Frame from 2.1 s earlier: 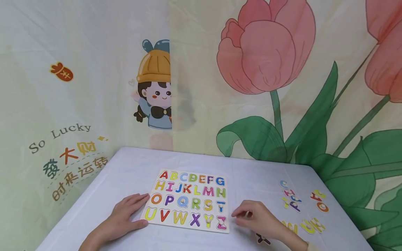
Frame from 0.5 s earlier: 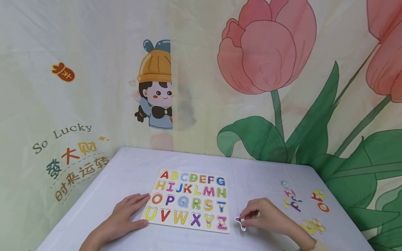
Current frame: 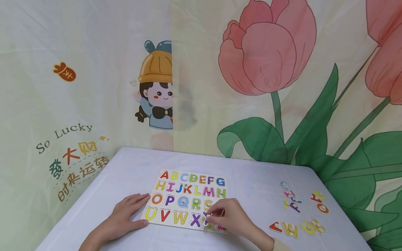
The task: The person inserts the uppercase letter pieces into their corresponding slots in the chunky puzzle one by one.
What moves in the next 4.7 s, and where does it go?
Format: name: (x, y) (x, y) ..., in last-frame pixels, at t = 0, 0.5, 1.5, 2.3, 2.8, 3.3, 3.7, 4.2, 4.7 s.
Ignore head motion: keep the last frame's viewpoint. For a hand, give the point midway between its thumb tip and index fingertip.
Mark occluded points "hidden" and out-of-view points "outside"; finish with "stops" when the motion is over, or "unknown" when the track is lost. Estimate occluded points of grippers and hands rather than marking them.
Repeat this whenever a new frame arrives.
purple letter X piece: (208, 218) (196, 220) stops
red letter V piece: (275, 227) (275, 227) (275, 227) (275, 226) (275, 226) (271, 224) (261, 220) stops
right hand: (205, 219) (192, 220) (213, 217) (277, 227) (274, 228) (270, 225) (261, 222) stops

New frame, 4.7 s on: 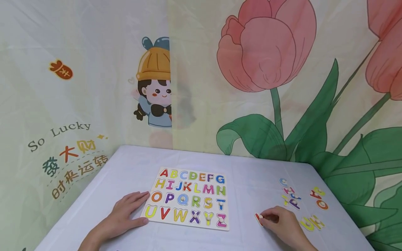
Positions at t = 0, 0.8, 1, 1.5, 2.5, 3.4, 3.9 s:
red letter V piece: (260, 219) (200, 209) (182, 213) (164, 213) stops
right hand: (259, 220) (198, 210) (180, 213) (162, 212) (180, 210) (287, 224) (288, 228)

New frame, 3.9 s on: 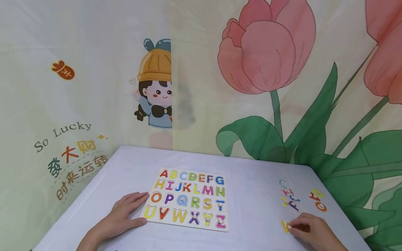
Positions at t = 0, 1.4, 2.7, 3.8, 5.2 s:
yellow letter W piece: (286, 227) (179, 216) stops
yellow letter U piece: (306, 226) (306, 226) (306, 226) (306, 226) (220, 211)
right hand: (287, 229) (180, 217) (205, 210) (306, 228) (217, 212)

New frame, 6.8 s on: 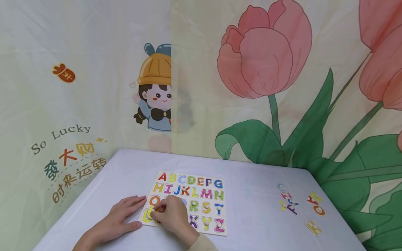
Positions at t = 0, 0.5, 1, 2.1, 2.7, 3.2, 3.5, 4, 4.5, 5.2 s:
yellow-orange letter H piece: (314, 228) (314, 228) (314, 228) (314, 228) (314, 228) (313, 228) (307, 225) (278, 209) (253, 209) (247, 212)
right hand: (150, 215) (146, 215) (144, 217) (274, 205) (315, 227) (316, 228) (309, 226) (279, 210) (253, 210) (246, 212)

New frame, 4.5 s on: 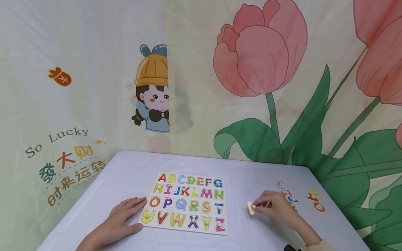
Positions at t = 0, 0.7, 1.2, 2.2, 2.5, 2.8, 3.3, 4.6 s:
yellow-orange letter H piece: (252, 208) (247, 211) (247, 208) (247, 210) (247, 209) (248, 204) (247, 206) (196, 191)
right hand: (253, 209) (246, 211) (247, 209) (246, 210) (246, 209) (248, 206) (246, 208) (194, 194)

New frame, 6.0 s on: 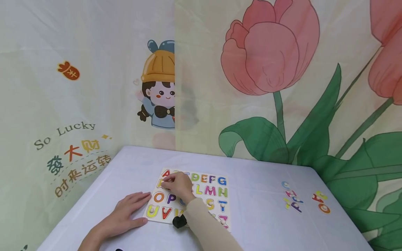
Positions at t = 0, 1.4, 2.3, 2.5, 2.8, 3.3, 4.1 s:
light blue letter C piece: (286, 184) (286, 184) (286, 184) (286, 184) (285, 184) (283, 184) (229, 171)
right hand: (160, 184) (164, 180) (273, 179) (286, 183) (287, 186) (284, 185) (229, 172)

